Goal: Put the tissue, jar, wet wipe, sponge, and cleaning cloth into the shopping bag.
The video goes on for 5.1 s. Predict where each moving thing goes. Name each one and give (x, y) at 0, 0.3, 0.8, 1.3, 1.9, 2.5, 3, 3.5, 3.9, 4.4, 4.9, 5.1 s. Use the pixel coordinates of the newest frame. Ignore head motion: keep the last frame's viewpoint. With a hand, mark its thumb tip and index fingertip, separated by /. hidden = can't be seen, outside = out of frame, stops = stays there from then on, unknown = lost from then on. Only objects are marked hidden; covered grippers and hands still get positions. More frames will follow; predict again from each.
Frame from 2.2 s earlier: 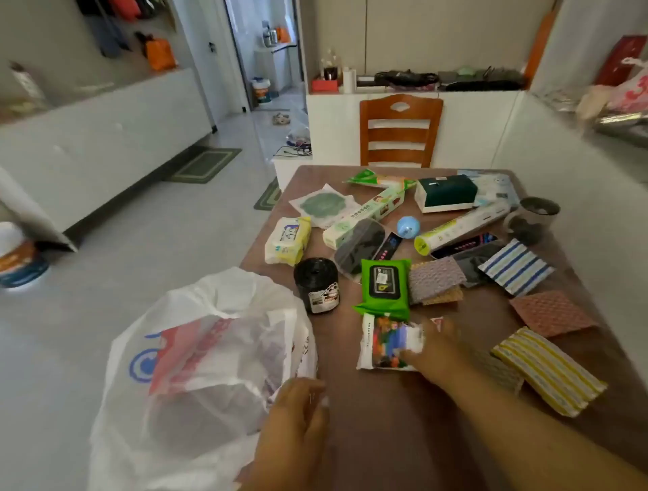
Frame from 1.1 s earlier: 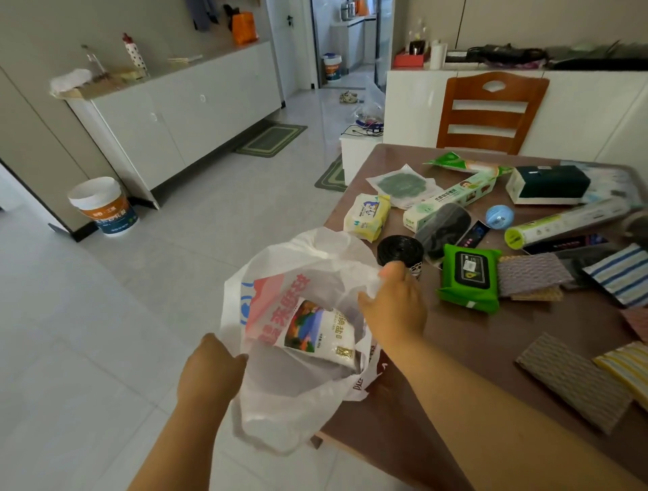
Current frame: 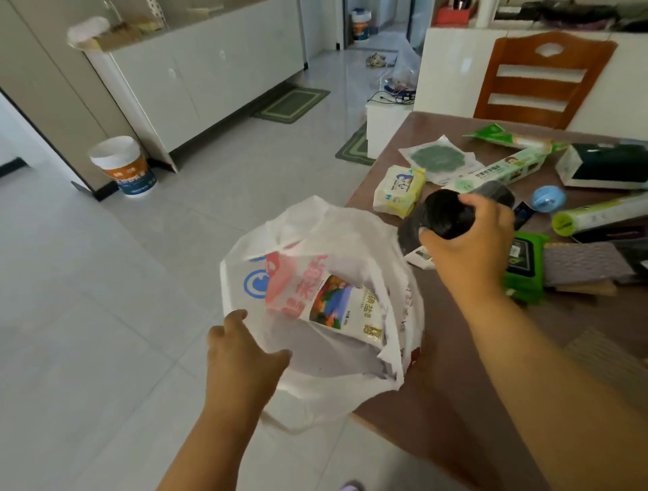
white plastic Dove shopping bag: (322, 314) (320, 311) (341, 300) (342, 294) (337, 291) (349, 294) (367, 274) (356, 279) (331, 280) (353, 288) (360, 293) (359, 293)
black roll with panda label: (437, 225) (331, 291) (324, 319) stops
green wet wipes pack: (522, 265) (522, 265) (516, 249) (426, 248) (357, 259) stops
dark pad in clear and black packaging: (503, 202) (503, 202) (503, 202) (503, 202) (503, 202) (503, 202) (497, 204) (463, 153) (317, 282) (340, 282) stops
olive brown sponge: (607, 362) (607, 362) (607, 362) (607, 362) (607, 362) (607, 362) (607, 362) (607, 362) (607, 362) (607, 362) (575, 368) (536, 380)
left hand: (290, 352)/(243, 310) (271, 374)/(259, 369) (313, 295)/(320, 297) (296, 302)/(285, 305) (276, 306)/(275, 318) (337, 264)/(333, 279) (344, 248)/(341, 259) (309, 256)/(308, 265) (234, 283)/(231, 296) (287, 286)/(290, 296) (321, 291)/(316, 297) (305, 292)/(306, 298)
right hand: (423, 229)/(460, 198) (326, 306)/(349, 261) (473, 250)/(523, 243) (447, 261)/(445, 223) (382, 261)/(413, 267) (385, 261)/(382, 236) (442, 226)/(448, 206) (464, 183)/(467, 180) (354, 313)/(352, 313) (474, 289)/(475, 292) (509, 349)/(527, 342) (499, 358)/(526, 345)

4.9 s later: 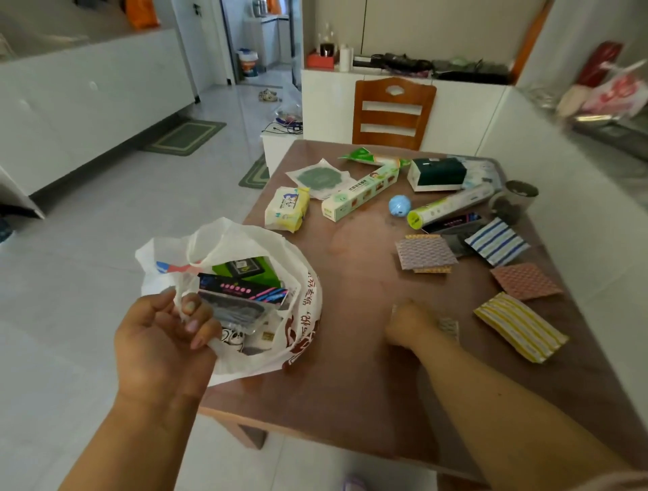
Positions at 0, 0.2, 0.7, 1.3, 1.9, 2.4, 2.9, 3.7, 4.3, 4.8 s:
white plastic Dove shopping bag: (241, 301) (239, 301) (223, 298) (236, 288) (330, 234) (333, 238) (323, 233) (329, 237) (344, 244) (347, 238)
olive brown sponge: (437, 330) (414, 347) (286, 239) stops
stacked mauve and orange sponges: (425, 253) (425, 253) (425, 253) (425, 253) (425, 253) (417, 252) (424, 242) (314, 264) stops
yellow striped sponge: (520, 327) (520, 327) (520, 327) (520, 327) (520, 327) (520, 327) (520, 327) (520, 327) (491, 328) (463, 258)
pink sponge: (525, 280) (525, 280) (525, 280) (525, 280) (525, 280) (525, 280) (525, 280) (525, 280) (525, 280) (507, 220)
left hand: (182, 298)/(180, 305) (165, 301)/(168, 308) (134, 315)/(135, 325) (109, 263)/(135, 267) (243, 180)/(252, 198) (282, 191)/(278, 201) (258, 180)/(259, 193) (271, 185)/(280, 193) (320, 189)/(321, 194) (319, 179)/(329, 181)
right hand: (385, 325)/(399, 317) (379, 335)/(399, 320) (241, 250)/(265, 250) (289, 222)/(294, 231) (415, 204)/(411, 214) (413, 215)/(418, 231) (408, 232)/(438, 243) (386, 201)/(391, 201) (492, 309)/(519, 307) unknown

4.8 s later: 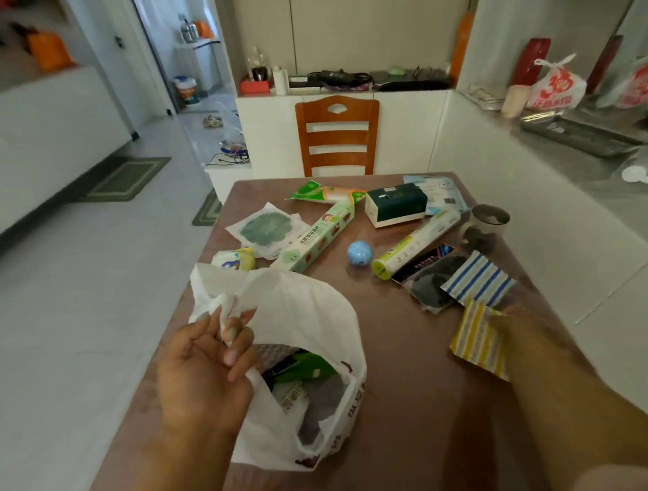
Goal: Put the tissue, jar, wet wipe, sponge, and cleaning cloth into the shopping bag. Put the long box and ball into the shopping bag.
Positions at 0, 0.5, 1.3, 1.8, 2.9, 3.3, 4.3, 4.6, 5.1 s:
white plastic Dove shopping bag: (289, 366) (274, 373) (244, 370) (255, 367) (275, 369) (275, 369) (269, 400) (269, 382) (279, 373)
yellow striped sponge: (449, 359) (373, 262) (248, 424) hidden hidden hidden hidden hidden hidden
pink sponge: (487, 281) (438, 196) (242, 415) (242, 415) (242, 415) (242, 415) (242, 415) hidden hidden
yellow baby wipes pack: (234, 260) (234, 260) (234, 260) (234, 260) (177, 224) (164, 366) outside stops
long pale green box: (316, 236) (316, 236) (316, 236) (316, 236) (252, 181) (187, 131) (152, 329) (203, 357) (220, 356)
left hand: (219, 318)/(244, 301) (169, 334)/(191, 331) (99, 346)/(114, 336) (164, 379)/(175, 353) (184, 228)/(187, 231) (196, 329)/(197, 325) (99, 372)/(129, 341) (79, 353)/(106, 332) (107, 336)/(128, 310)

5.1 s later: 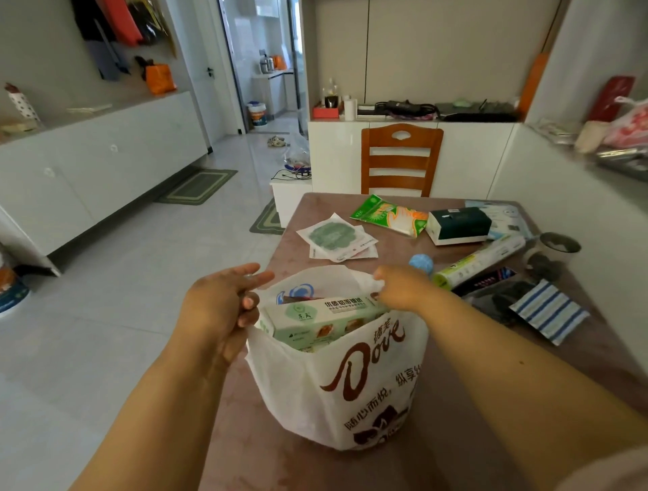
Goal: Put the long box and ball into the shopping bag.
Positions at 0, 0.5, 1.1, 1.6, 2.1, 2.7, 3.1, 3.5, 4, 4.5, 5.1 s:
white plastic Dove shopping bag: (339, 362) (342, 365) (341, 366) (337, 367) (343, 360) (348, 338) (370, 315) (360, 320) (351, 330) (362, 311) (363, 311)
long pale green box: (324, 317) (353, 315) (355, 312) (354, 310) (336, 319) (361, 271) (361, 271) (361, 271) (361, 271) (394, 265) (378, 278)
blue ball: (420, 264) (420, 264) (420, 264) (420, 264) (420, 264) (420, 264) (420, 264) (420, 264) (420, 264) (420, 264) (398, 213)
left hand: (250, 286)/(262, 271) (314, 292)/(319, 287) (318, 319)/(317, 294) (294, 318)/(299, 291) (296, 324)/(306, 296) (316, 239)/(324, 238) (357, 196)/(364, 201) (336, 237)/(335, 209) (332, 295)/(341, 254) (378, 240)/(377, 222) (366, 244)/(364, 236)
right hand: (379, 294)/(373, 282) (422, 312)/(419, 291) (420, 313)/(420, 301) (428, 310)/(430, 300) (419, 246)/(417, 257) (403, 201)/(396, 204) (468, 179)/(458, 180) (434, 213)/(450, 203) (388, 282)/(389, 270) (412, 233)/(413, 231) (390, 219)/(395, 200)

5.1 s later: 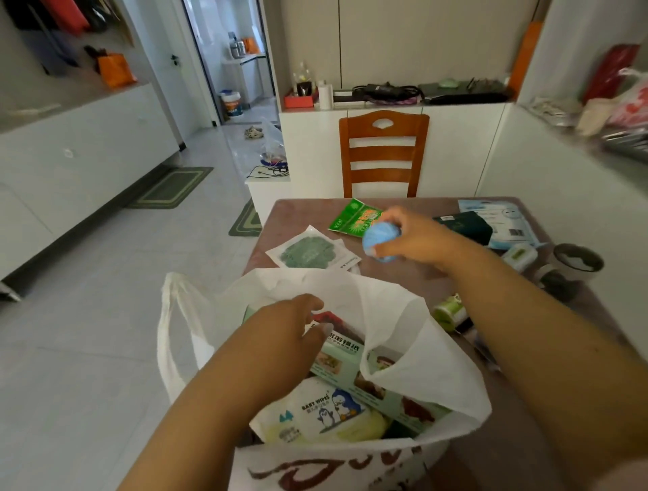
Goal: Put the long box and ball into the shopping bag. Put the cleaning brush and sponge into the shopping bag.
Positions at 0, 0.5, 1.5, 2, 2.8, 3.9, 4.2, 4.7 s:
white plastic Dove shopping bag: (339, 390) (335, 404) (332, 402) (332, 402) (332, 402) (325, 437) (321, 438) (334, 374)
blue ball: (381, 241) (368, 276) (333, 379) (333, 379) (333, 379) hidden hidden hidden
blue striped sponge: (577, 343) (577, 343) (544, 344) (564, 344) (510, 327) (339, 265) (323, 373) (318, 382)
dark pad in clear and black packaging: (520, 321) (520, 321) (501, 322) (497, 348) (476, 341) (313, 349) (322, 423) (400, 451)
left hand: (333, 314)/(332, 293) (359, 349)/(363, 328) (358, 359)/(346, 328) (325, 350)/(314, 326) (337, 338)/(327, 318) (220, 302)/(214, 317) (189, 281)/(199, 271) (227, 262)/(260, 268)
right hand: (369, 255)/(375, 226) (412, 251)/(415, 237) (505, 344)/(501, 341) (478, 317)/(517, 320) (497, 317)/(529, 340) (326, 281)/(336, 257) (328, 401)/(325, 360) (331, 236)/(344, 241)

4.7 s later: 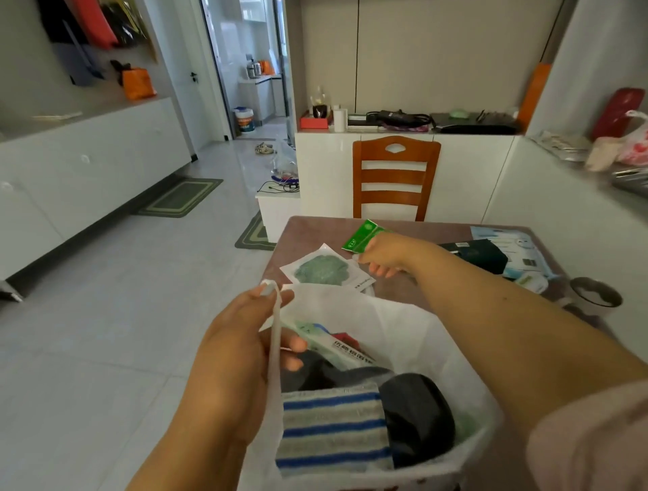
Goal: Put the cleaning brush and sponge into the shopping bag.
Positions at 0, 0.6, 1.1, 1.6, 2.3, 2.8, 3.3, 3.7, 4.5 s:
white plastic Dove shopping bag: (370, 400) (350, 364) (368, 391) (360, 455) (381, 475) (394, 442) (375, 423) (384, 414) (384, 414)
flat white packets with green pads: (323, 270) (323, 274) (353, 249) (330, 403) (320, 408) (343, 359) (322, 368) stops
left hand: (272, 281)/(301, 289) (308, 266)/(335, 284) (250, 274)/(293, 280) (195, 283)/(262, 299) (208, 271)/(301, 298) (303, 211)/(371, 260) (265, 231)/(324, 273) (300, 204)/(334, 217) (486, 285)/(515, 307)
right hand: (354, 258)/(365, 263) (346, 291)/(358, 286) (366, 238)/(368, 222) (371, 332)/(353, 314) (430, 319)/(469, 297) (356, 314)/(356, 301) (345, 336)/(338, 323) (455, 205)/(447, 220) (523, 283)/(522, 298)

